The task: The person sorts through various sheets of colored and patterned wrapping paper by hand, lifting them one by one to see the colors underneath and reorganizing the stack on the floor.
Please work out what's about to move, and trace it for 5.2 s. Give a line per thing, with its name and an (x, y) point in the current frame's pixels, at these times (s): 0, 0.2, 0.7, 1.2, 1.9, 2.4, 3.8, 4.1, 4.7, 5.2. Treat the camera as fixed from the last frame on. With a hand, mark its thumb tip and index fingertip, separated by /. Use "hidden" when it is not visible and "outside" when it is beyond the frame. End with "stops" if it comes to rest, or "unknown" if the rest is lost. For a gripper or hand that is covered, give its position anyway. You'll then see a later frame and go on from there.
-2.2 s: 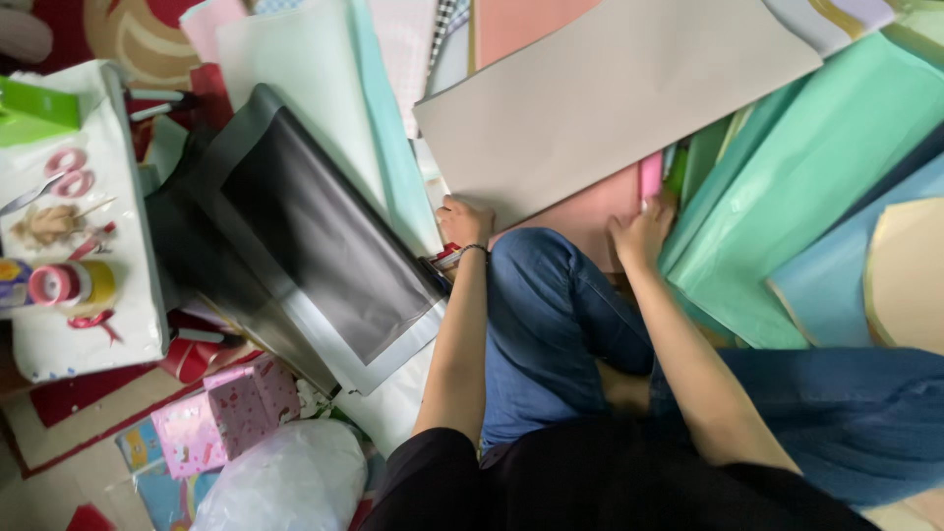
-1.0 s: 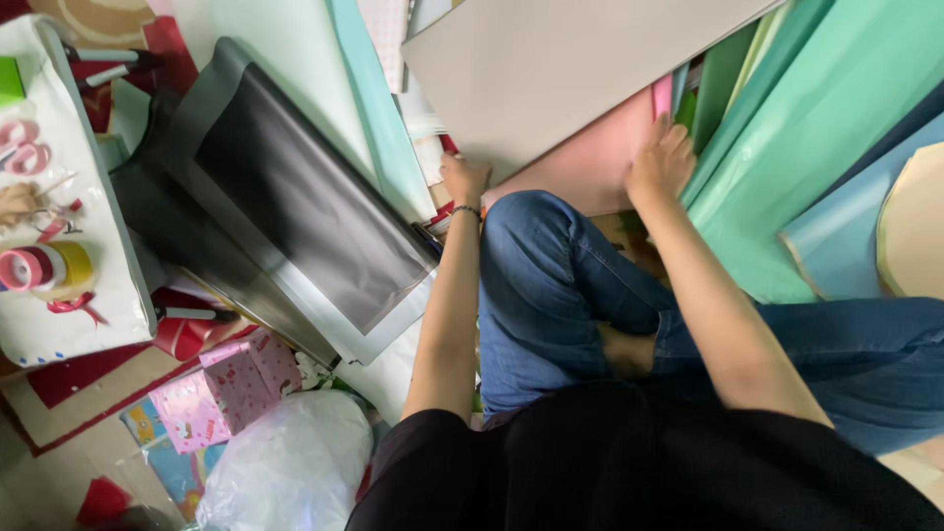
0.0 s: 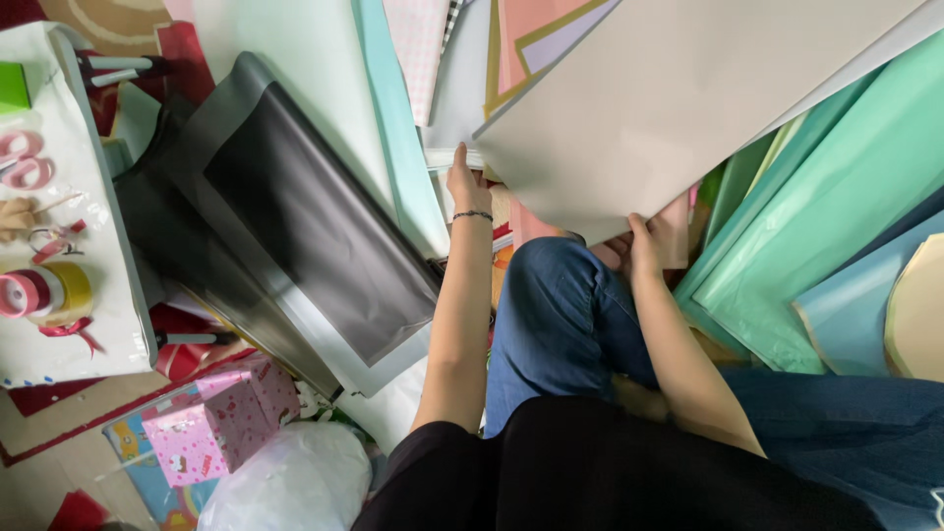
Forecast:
gray-beige wrapping paper stack: (664, 96) (669, 107) (657, 113) (661, 109) (652, 107) (676, 79) stops
bunch of checkered and lavender papers: (438, 62) (441, 67) (437, 43) (440, 76) (392, 50) (423, 71) outside outside (421, 48) (421, 48)
translucent white wrapping paper: (317, 74) (317, 74) (317, 74) (317, 74) (317, 74) (317, 74) (317, 74) (317, 74) (317, 74) (277, 74)
left hand: (462, 136)/(454, 169) (456, 129)/(445, 148) (392, 94)/(408, 88) (437, 130)/(439, 138) (360, 108)/(375, 88) (441, 161)/(442, 162) outside outside (439, 203)/(408, 176) (373, 186)/(354, 156)
right hand: (631, 207)/(638, 208) (634, 211)/(643, 209) (633, 224)/(634, 221) (582, 206)/(572, 188) (485, 171)/(487, 134) (512, 165)/(509, 150) (663, 262)/(660, 253) (667, 263)/(661, 252) (641, 279)/(631, 269) (661, 297)/(651, 288)

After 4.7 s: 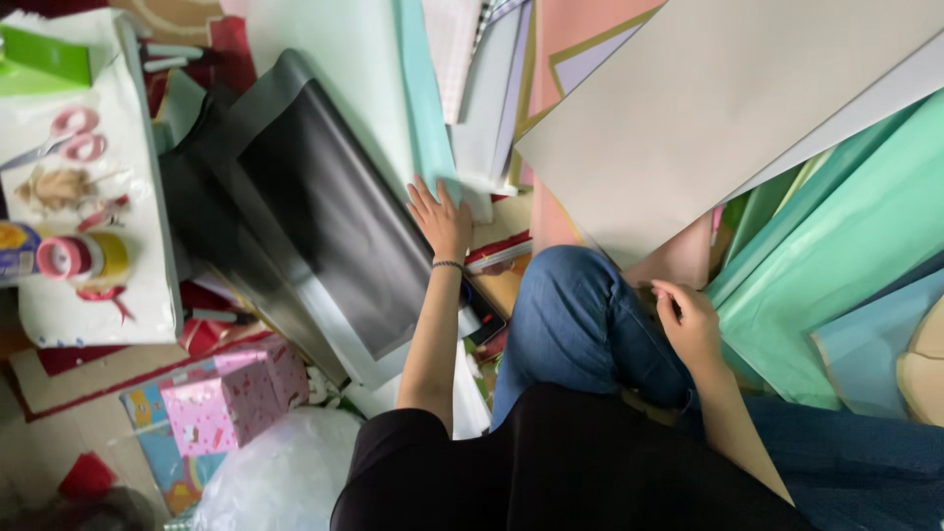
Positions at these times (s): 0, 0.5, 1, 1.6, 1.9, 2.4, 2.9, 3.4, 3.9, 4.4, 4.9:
translucent white wrapping paper: (347, 74) (329, 66) (514, 142) (675, 143) (680, 144) (730, 128) (852, 158) (880, 211) (848, 256) (829, 274) (825, 280)
translucent white wrapping paper: (479, 125) (479, 125) (479, 125) (479, 125) (498, 74) (506, 82) (593, 128) (784, 160) (717, 177) (695, 187) (704, 191)
left hand: (466, 208)/(439, 179) (403, 187)/(388, 156) (589, 203)/(610, 188) (498, 176)/(484, 133) (481, 144)/(476, 107) (528, 138)/(527, 110) (700, 231)/(691, 198) (687, 231)/(657, 192) (641, 224)/(602, 169) (615, 205)/(559, 174) (600, 202)/(591, 161)
right hand: (662, 299)/(652, 288) (681, 318)/(671, 309) (588, 169)/(619, 163) (749, 140)/(771, 132) (766, 148)/(784, 141) (829, 149)/(834, 154) (920, 209)/(912, 222) (917, 255)/outside (694, 340)/(719, 288) (756, 312)/(770, 309) (750, 309)/(780, 304)

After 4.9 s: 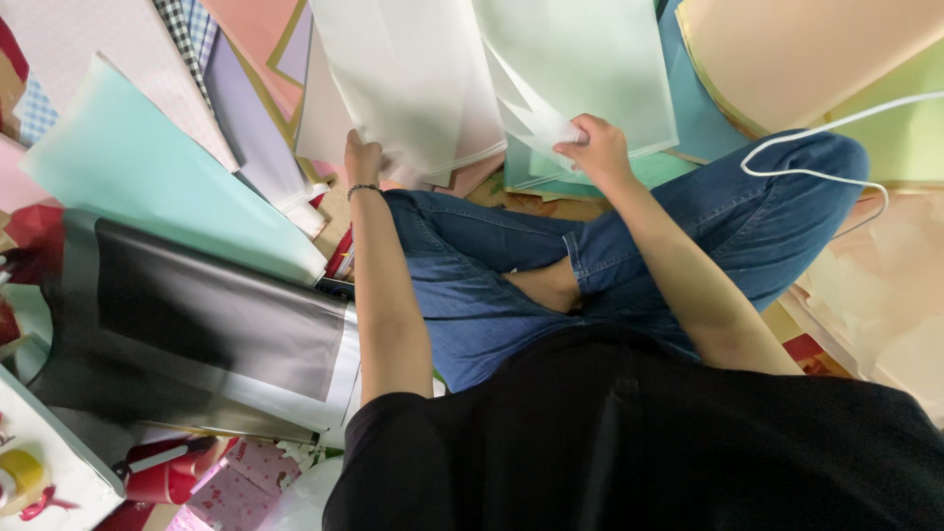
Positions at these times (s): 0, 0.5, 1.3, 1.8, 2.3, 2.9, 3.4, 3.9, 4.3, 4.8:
translucent white wrapping paper: (578, 81) (596, 83) (775, 55) (726, 63) (664, 65) (664, 23) (650, 21) (650, 28) (619, 118) (547, 156)
translucent white wrapping paper: (413, 81) (438, 77) (590, 82) (593, 83) (606, 63) (606, 21) (589, 29) (580, 42) (555, 134) (533, 155)
left hand: (385, 148)/(358, 122) (399, 166)/(389, 132) (537, 164)/(523, 118) (555, 157)/(527, 121) (567, 111)/(524, 98) (562, 111)/(527, 78) (557, 82)/(535, 54) (552, 75)/(532, 50) (499, 197)/(470, 170) (510, 269)/(487, 244)
right hand: (543, 146)/(561, 125) (636, 97)/(634, 89) (863, 63)/(877, 26) (761, 80)/(756, 45) (583, 157)/(573, 133) (585, 134)/(594, 101) (651, 79)/(679, 62) (620, 100)/(620, 59) (610, 198)/(622, 155) (603, 276)/(613, 241)

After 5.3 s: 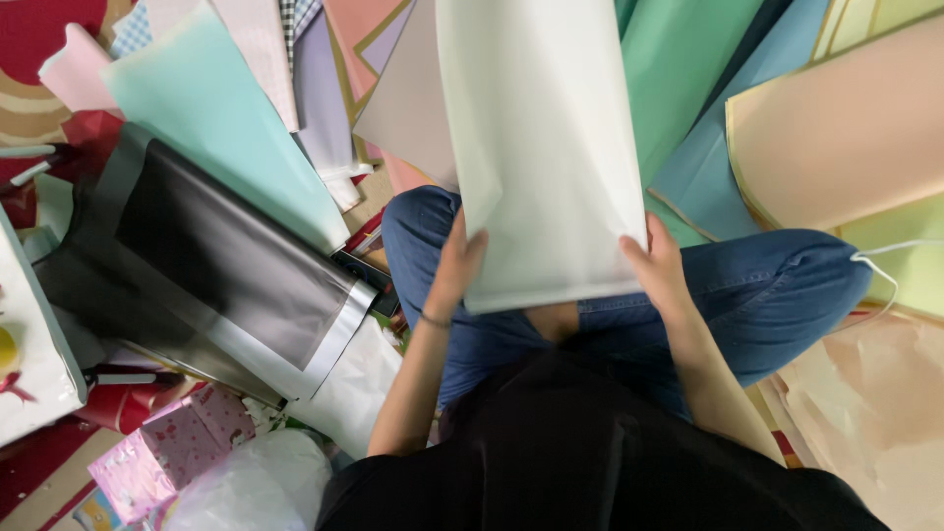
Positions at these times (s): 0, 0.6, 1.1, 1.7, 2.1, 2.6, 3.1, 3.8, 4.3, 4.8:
translucent white wrapping paper: (543, 148) (481, 10) (371, 10) (349, 74) stops
translucent white wrapping paper: (543, 148) (502, 60) (444, 72) hidden hidden hidden hidden hidden hidden hidden
black paper with frosted border: (229, 254) (229, 254) (229, 254) (221, 255) (195, 245) (407, 206) (458, 207) (459, 210) (412, 202) (406, 122)
left hand: (489, 233)/(472, 199) (444, 130)/(437, 106) (401, 123)/(383, 114) (336, 250)/(275, 245) (280, 246)/(234, 230) (494, 257)/(458, 205) (370, 174)/(354, 187) (393, 179)/(363, 163) (322, 206)/(307, 189) (268, 140)/(254, 140)
right hand: (617, 245)/(634, 219) (545, 152)/(561, 145) (481, 147)/(508, 105) (533, 172)/(558, 132) (547, 171)/(548, 147) (422, 161)/(453, 150) (484, 172)/(506, 163) (498, 210)/(518, 198) (505, 297)/(516, 267) (502, 125)/(524, 84)

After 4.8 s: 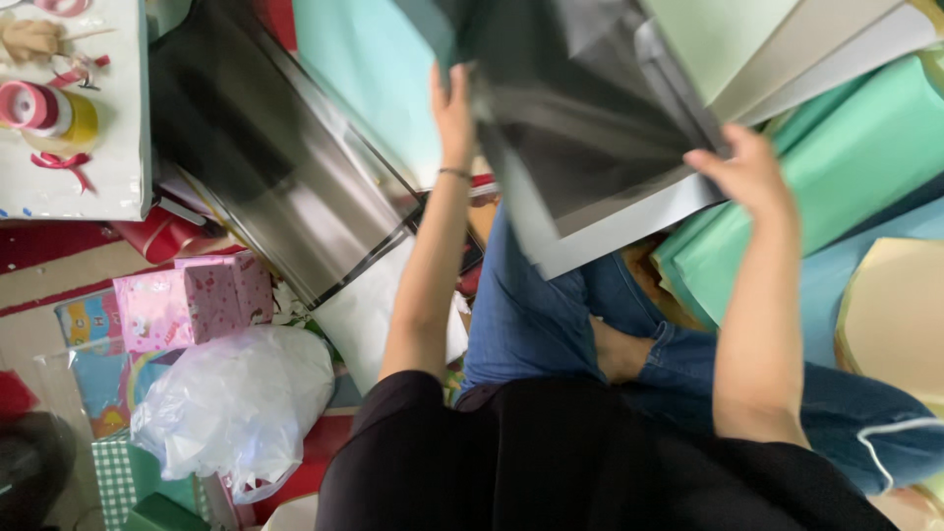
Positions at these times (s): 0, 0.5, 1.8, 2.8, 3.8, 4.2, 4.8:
black paper with frosted border: (590, 111) (659, 93) (654, 111) (637, 130) (653, 33) stops
light turquoise wrapping paper: (376, 81) (376, 81) (376, 86) (503, 76) (828, 228) (869, 253) outside
left hand: (458, 63)/(434, 52) (479, 111)/(445, 70) (326, 94)/(301, 77) (622, 18)/(624, 9) (674, 173)/(678, 123) (778, 210)/(801, 172) (846, 260)/(844, 209)
right hand: (690, 163)/(726, 133) (728, 173)/(766, 175) (725, 185)/(745, 180) (690, 131)/(702, 116) (924, 251)/outside outside outside

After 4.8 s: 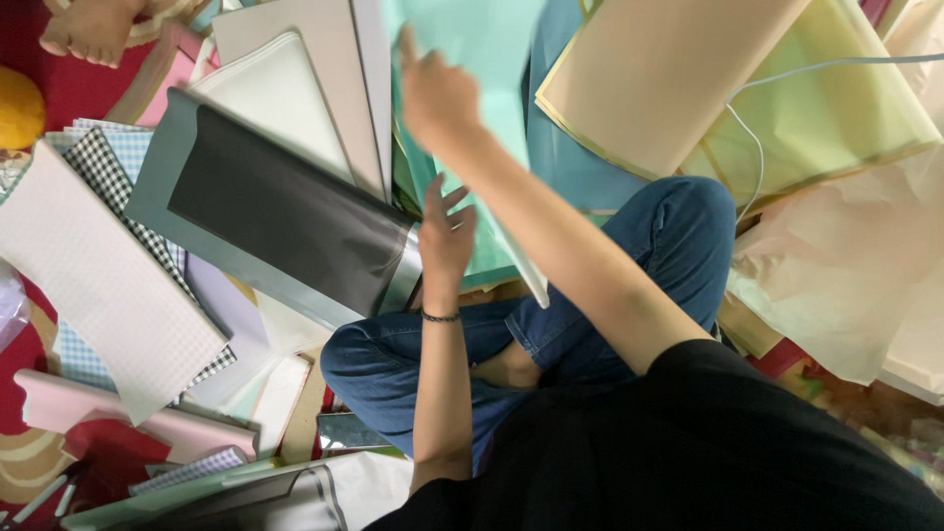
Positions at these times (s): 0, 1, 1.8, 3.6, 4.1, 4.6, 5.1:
light turquoise wrapping paper: (479, 96) (425, 166) (437, 156) (453, 176) (423, 171) (403, 181) (381, 195)
peach and yellow gold-edged papers: (664, 81) (650, 72) (768, 93) (837, 200) stops
blue gold-edged wrapping paper: (568, 155) (568, 155) (568, 155) (568, 155) (625, 90) (527, 121) (466, 112)
left hand: (475, 215)/(442, 182) (424, 249)/(407, 235) (436, 259)/(420, 252) (422, 256)/(394, 229) (417, 258)/(385, 230) (421, 261)/(397, 242) (395, 270)/(371, 255)
right hand: (432, 93)/(410, 35) (673, 100)/(687, 99) (858, 116)/(872, 128) (509, 190)/(551, 125) (550, 160)/(543, 125) (479, 244)/(459, 227) (458, 244)/(434, 232)

